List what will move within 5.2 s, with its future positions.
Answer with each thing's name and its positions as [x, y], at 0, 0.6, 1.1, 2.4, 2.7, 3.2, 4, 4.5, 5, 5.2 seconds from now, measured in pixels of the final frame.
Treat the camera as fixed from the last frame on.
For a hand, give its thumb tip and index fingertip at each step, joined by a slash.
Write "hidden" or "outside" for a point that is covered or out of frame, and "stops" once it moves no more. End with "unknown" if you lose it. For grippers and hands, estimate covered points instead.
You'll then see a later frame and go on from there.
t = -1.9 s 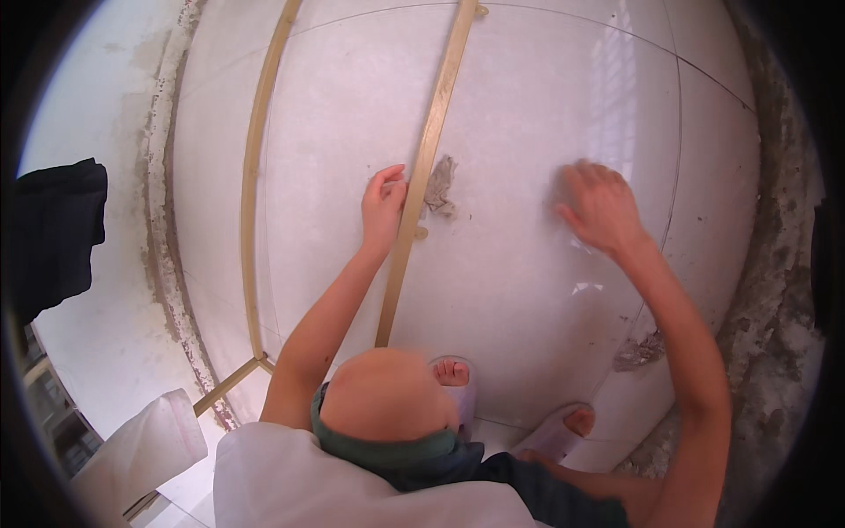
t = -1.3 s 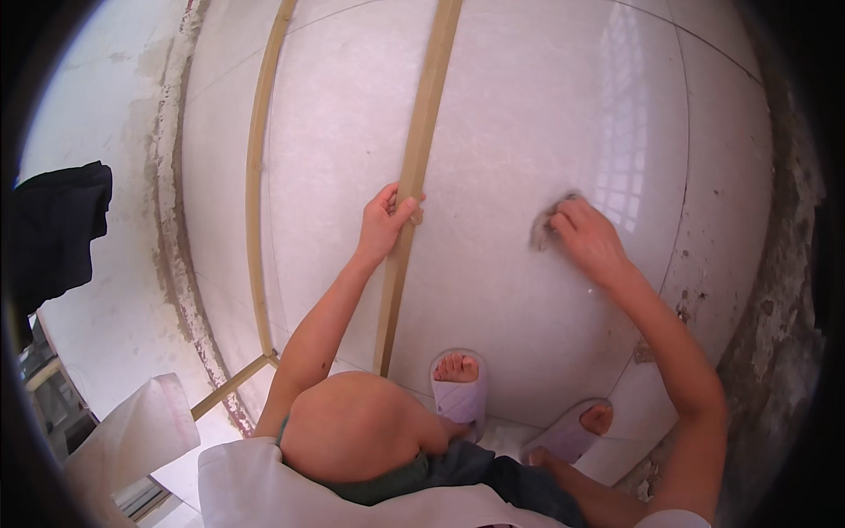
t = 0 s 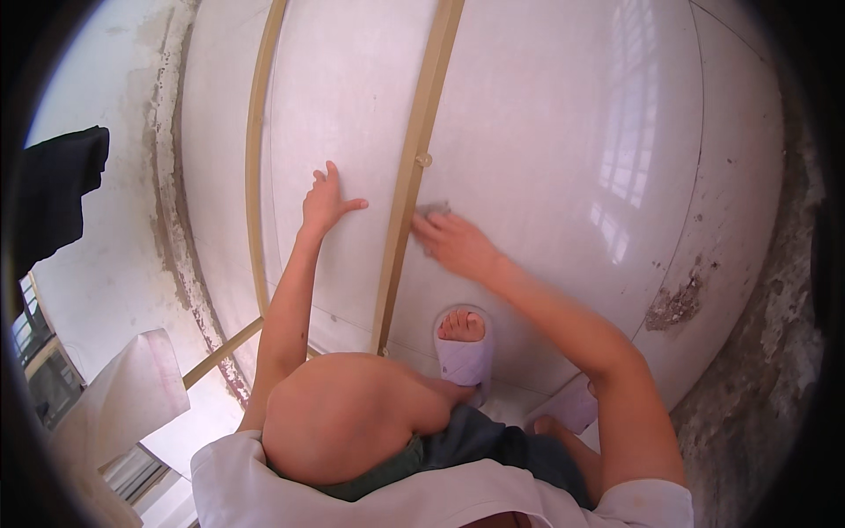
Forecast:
small dirty gray wipe: [433, 214] [581, 116] [696, 111] [486, 27] [713, 71] [686, 161] [582, 325] [612, 13] [653, 122] [614, 265]
left hand: [365, 204]/[326, 161] [363, 205]/[324, 161] [365, 206]/[326, 161] [393, 134]/[355, 97] [391, 152]/[352, 101] [389, 154]/[352, 101] [379, 141]/[349, 94] [380, 143]/[347, 96] [393, 110]/[388, 98] [624, 160]/[617, 147]
right hand: [431, 247]/[419, 229] [599, 165]/[591, 144] [687, 143]/[682, 131] [509, 65]/[503, 33] [710, 90]/[708, 71] [479, 28]/[473, 1] [606, 336]/[591, 321] [652, 41]/[631, 19] [688, 174]/[672, 139] [646, 290]/[625, 279]

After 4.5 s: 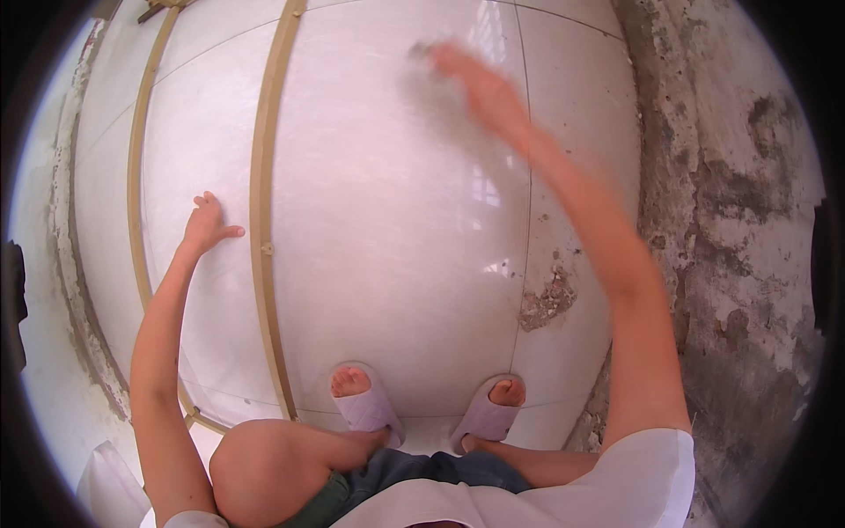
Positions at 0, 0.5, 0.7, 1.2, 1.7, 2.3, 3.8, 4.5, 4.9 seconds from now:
small dirty gray wipe: [422, 51] [468, 155] [465, 296] [501, 284] [557, 245] [567, 329] [620, 289] [592, 294] [609, 248]
pile of dirt and plaster crumbs: [548, 300] [548, 300] [548, 300] [548, 300] [571, 274] [557, 73] stops
left hand: [240, 232]/[205, 191] [238, 205]/[234, 193] [439, 199]/[430, 190] [474, 317]/[501, 315] [528, 255]/[552, 261] [542, 342]/[564, 344] [596, 299]/[610, 303] [572, 291]/[589, 293] [601, 227]/[618, 213]
right hand: [459, 69]/[439, 53] [510, 188]/[483, 164] [504, 304]/[475, 303] [588, 412]/[585, 404] [555, 393]/[552, 386] [562, 380]/[557, 373] [538, 390]/[531, 383] [539, 381]/[531, 375] [557, 355]/[555, 344]

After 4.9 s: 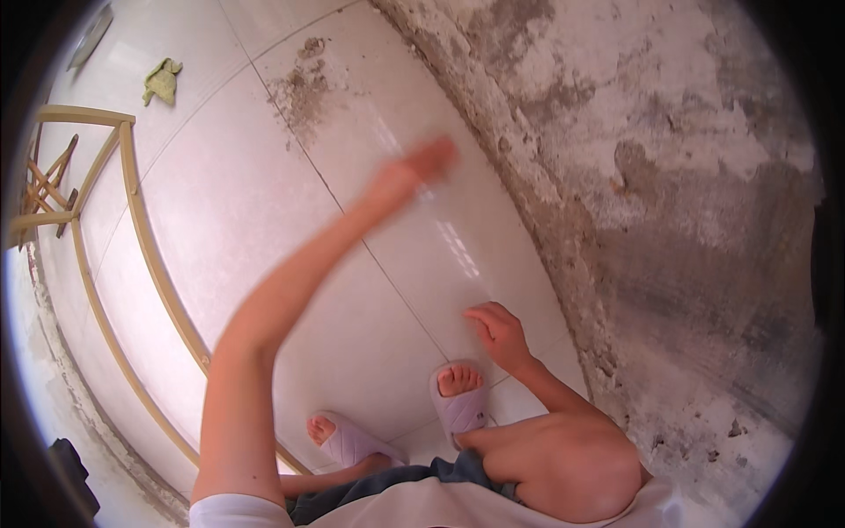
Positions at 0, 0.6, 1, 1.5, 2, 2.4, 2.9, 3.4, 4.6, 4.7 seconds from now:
small dirty gray wipe: [446, 196] [359, 96] [289, 28] [315, 1] [387, 34] [314, 83] [426, 62] [375, 23] [443, 135] [456, 140]
left hand: [441, 178]/[452, 152] [370, 60]/[383, 42] [266, 65]/[288, 44] [305, 16]/outside [368, 50]/[391, 42] [306, 81]/[314, 72] [185, 142]/[187, 94] stops
right hand: [482, 322]/[472, 313] [475, 285]/[462, 275] [475, 276]/[466, 264] [512, 286]/[509, 276] [533, 271]/[533, 268] [327, 84]/[331, 83] [426, 84]/[430, 65] [381, 39]/[377, 26] [430, 147]/[441, 142] [437, 149]/[449, 146]

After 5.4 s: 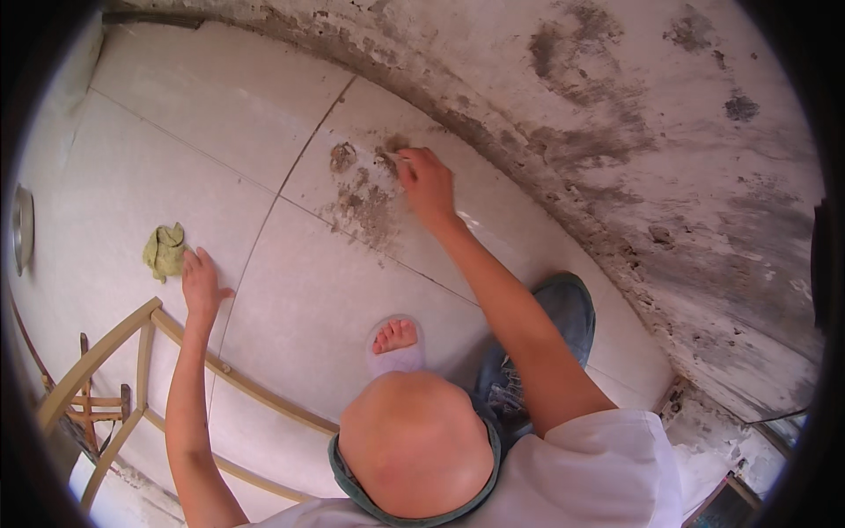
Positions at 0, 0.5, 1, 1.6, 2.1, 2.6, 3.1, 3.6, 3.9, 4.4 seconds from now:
small dirty gray wipe: [392, 157] [407, 107] [476, 178] [319, 83] [278, 108] [325, 174] [334, 182] [355, 153] [247, 116] [478, 241]
pile of dirt and plaster crumbs: [363, 202] [363, 202] [363, 202] [363, 202] [363, 202] [363, 202] [353, 214] [344, 207] [248, 167] [222, 156]
left hand: [225, 295]/[197, 250] [229, 293]/[200, 248] [231, 293]/[201, 248] [237, 296]/[204, 249] [239, 294]/[205, 249] [246, 295]/[212, 253] [237, 292]/[203, 247] stops
right hand: [406, 167]/[407, 156] [403, 129]/[402, 115] [467, 190]/[475, 178] [337, 87]/[332, 82] [295, 111]/[284, 108] [343, 172]/[330, 168] [358, 172]/[347, 167] [363, 162]/[363, 156] [259, 132]/[263, 128] [468, 249]/[475, 244]

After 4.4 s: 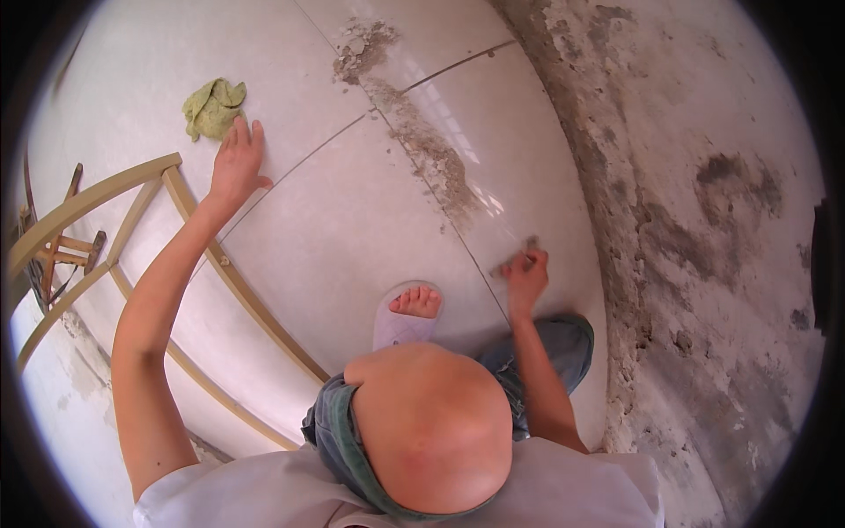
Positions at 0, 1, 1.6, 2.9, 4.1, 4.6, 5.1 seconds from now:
small dirty gray wipe: [528, 249] [453, 240] [326, 95] [471, 156] [278, 203] [269, 240] [218, 139]
yellow-green cloth: [214, 108] [214, 108] [214, 108] [214, 108] [143, 128] [133, 286] [127, 265]
left hand: [262, 185]/[256, 124] [263, 182]/[257, 122] [266, 176]/[259, 122] [237, 160]/[233, 107] [125, 183]/[128, 153] [117, 332]/[112, 308] [113, 315]/[109, 285]
right hand: [516, 251]/[523, 250] [468, 235]/[473, 230] [348, 92]/[345, 86] [448, 168]/[450, 159] [289, 194]/[280, 195] [277, 221]/[271, 224] [217, 168]/[209, 172]

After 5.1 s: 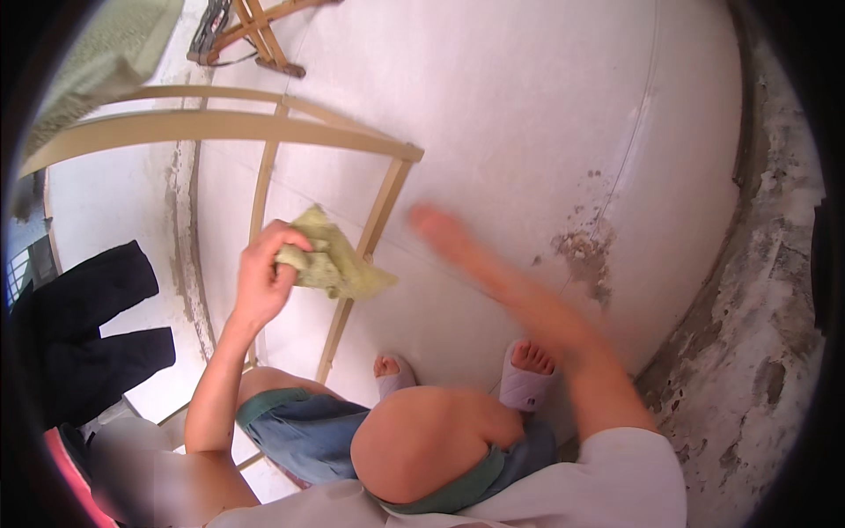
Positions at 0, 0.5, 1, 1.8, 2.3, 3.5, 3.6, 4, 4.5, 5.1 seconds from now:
small dirty gray wipe: [466, 194] [535, 96] [593, 59] [597, 36] [584, 315] [559, 263] [586, 204] [631, 7] [582, 308] [680, 22]
yellow-green cloth: [330, 259] [385, 256] [431, 232] stops
pile of dirt and plaster crumbs: [585, 256] [585, 256] [585, 256] [585, 256] [585, 256] [603, 226] [620, 185] [630, 35] [655, 50] [655, 50]
left hand: [282, 265]/[300, 249] [392, 243]/[399, 226] [433, 226]/[432, 162] stops
right hand: [441, 197]/[434, 187] [548, 116]/[541, 100] [601, 86]/[598, 77] [620, 74]/[609, 62] [593, 334]/[594, 318] [576, 278]/[570, 269] [603, 221]/[597, 212] [650, 31]/[642, 24] [595, 321]/[592, 307] [683, 50]/[675, 38]

